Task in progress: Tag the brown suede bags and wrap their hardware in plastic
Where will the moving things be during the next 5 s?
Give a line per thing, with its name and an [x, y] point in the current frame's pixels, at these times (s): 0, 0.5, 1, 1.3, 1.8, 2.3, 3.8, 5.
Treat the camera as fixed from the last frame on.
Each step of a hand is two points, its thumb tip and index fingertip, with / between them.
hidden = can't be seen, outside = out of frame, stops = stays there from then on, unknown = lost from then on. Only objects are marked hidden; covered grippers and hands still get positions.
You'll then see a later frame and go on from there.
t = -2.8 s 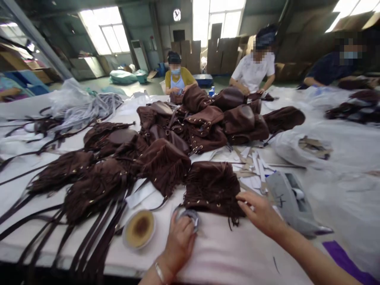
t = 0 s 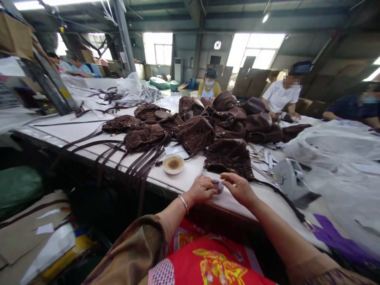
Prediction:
left hand: [217, 191]/[215, 195] [219, 189]/[214, 194] [219, 189]/[215, 192] [218, 190]/[212, 193] [218, 192]/[212, 194] [220, 189]/[215, 189] [220, 187]/[221, 186] [219, 187]/[220, 186]
right hand: [222, 182]/[219, 178] [216, 185]/[217, 189] [219, 184]/[216, 188] [216, 187]/[216, 191] [217, 186]/[215, 187] [219, 181]/[222, 186] [314, 181]/[315, 186] [286, 199]/[284, 201]

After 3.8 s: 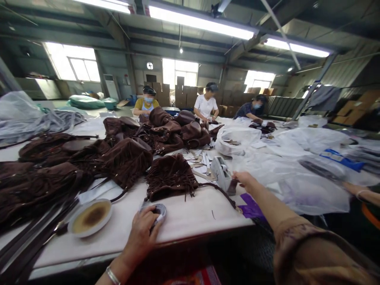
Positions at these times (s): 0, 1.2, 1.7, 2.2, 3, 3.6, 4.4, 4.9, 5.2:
coiled strap wrapped in plastic: [156, 214] [159, 211] [157, 215] [158, 215] [155, 217] [152, 206] [136, 211] [132, 215] [132, 215]
left hand: [160, 221]/[161, 219] [158, 223]/[159, 220] [157, 226]/[157, 225] [155, 227]/[155, 219] [149, 223]/[150, 214] [145, 213]/[146, 209] [130, 224]/[140, 222] [164, 252]/[175, 247] [165, 248]/[175, 245]
right hand: [232, 172]/[234, 176] [217, 201]/[218, 203] [153, 224]/[160, 228] [154, 220]/[162, 226] [149, 222]/[158, 219] [146, 215]/[151, 220] [198, 202]/[196, 198] [218, 197]/[218, 196] [220, 197]/[219, 198]

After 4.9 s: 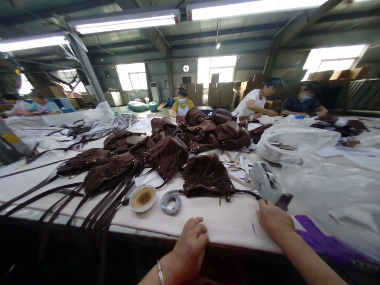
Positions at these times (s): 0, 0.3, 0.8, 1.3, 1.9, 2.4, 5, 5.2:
brown strap with metal buckle: [256, 196] [258, 197] [225, 224] [206, 227] [198, 231] [202, 220] hidden [255, 205]
left hand: [201, 248]/[211, 248] [201, 245]/[212, 246] [213, 249]/[214, 230] [211, 239]/[203, 229] [199, 235]/[196, 235] [183, 231]/[188, 229] [321, 217]/[312, 216] [245, 198]/[240, 197]
right hand: [262, 209]/[262, 209] [265, 210]/[262, 211] [228, 224]/[224, 217] [214, 224]/[215, 227] [203, 235]/[200, 232] [206, 222]/[206, 229] unknown

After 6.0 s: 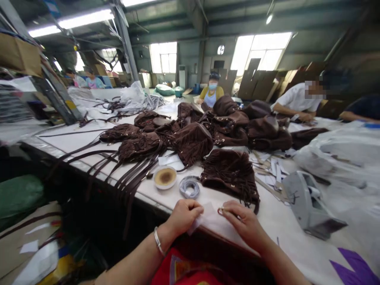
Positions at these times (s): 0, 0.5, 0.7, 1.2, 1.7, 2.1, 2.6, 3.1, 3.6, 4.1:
brown strap with metal buckle: [224, 212] [211, 215] [221, 213] [223, 221] [218, 226] [223, 225] [225, 224] [227, 223] [231, 217] [244, 220]
translucent plastic wrapping piece: [203, 216] [207, 218] [208, 220] [211, 227] [216, 229] [217, 225] [222, 223] [225, 222] [225, 217] [236, 217]
left hand: [203, 210]/[204, 214] [207, 218]/[208, 224] [207, 216]/[206, 225] [214, 222]/[212, 231] [217, 227]/[215, 236] [217, 229]/[210, 239] [223, 228]/[223, 237] [230, 230]/[230, 237] [226, 216]/[221, 224] [237, 213]/[231, 219]
right hand: [224, 213]/[221, 217] [209, 216]/[210, 223] [219, 215]/[218, 221] [224, 220]/[223, 227] [220, 229]/[221, 231] [229, 225]/[229, 230] [228, 225]/[228, 228] [229, 223]/[231, 229] [237, 216]/[238, 222] [257, 212]/[255, 207]

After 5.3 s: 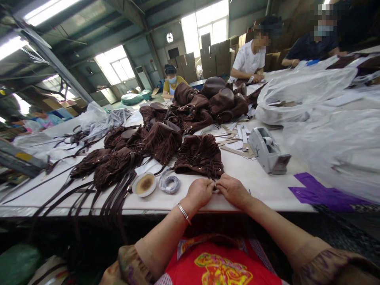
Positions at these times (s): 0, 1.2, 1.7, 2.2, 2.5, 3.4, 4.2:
brown strap with metal buckle: [216, 187] [216, 190] [223, 190] [226, 185] [226, 186] [213, 197] [200, 202]
translucent plastic wrapping piece: [214, 185] [217, 188] [223, 190] [226, 185] [226, 186] [213, 197] [198, 202]
left hand: [213, 187]/[214, 190] [210, 206]/[204, 195] [214, 211]/[215, 207] [222, 205]/[222, 204] [221, 203]/[222, 202] [205, 203]/[205, 204] [200, 200]/[189, 200]
right hand: [218, 185]/[217, 190] [227, 178]/[225, 179] [231, 174]/[230, 175] [228, 171]/[230, 175] [228, 172]/[228, 174] [220, 193]/[218, 192] [203, 206]/[206, 211]

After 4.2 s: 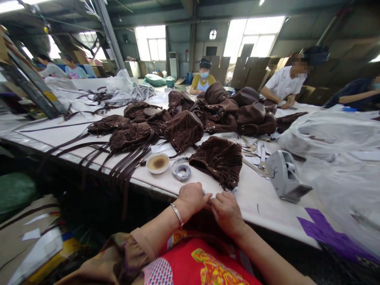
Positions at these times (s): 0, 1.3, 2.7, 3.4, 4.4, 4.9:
brown strap with metal buckle: [210, 197] [208, 191] [217, 188] [218, 188] [220, 191] [219, 192]
translucent plastic wrapping piece: [208, 196] [208, 191] [217, 188] [218, 188] [220, 191] [219, 192]
left hand: [211, 195]/[199, 192] [204, 193]/[205, 190] [210, 187]/[211, 184] [216, 190]/[215, 190] [217, 193]/[219, 189] [217, 195]/[216, 193]
right hand: [213, 202]/[214, 207] [211, 189]/[213, 193] [226, 198]/[225, 201] [222, 198]/[221, 199] [223, 197]/[219, 195] [223, 198]/[219, 195]

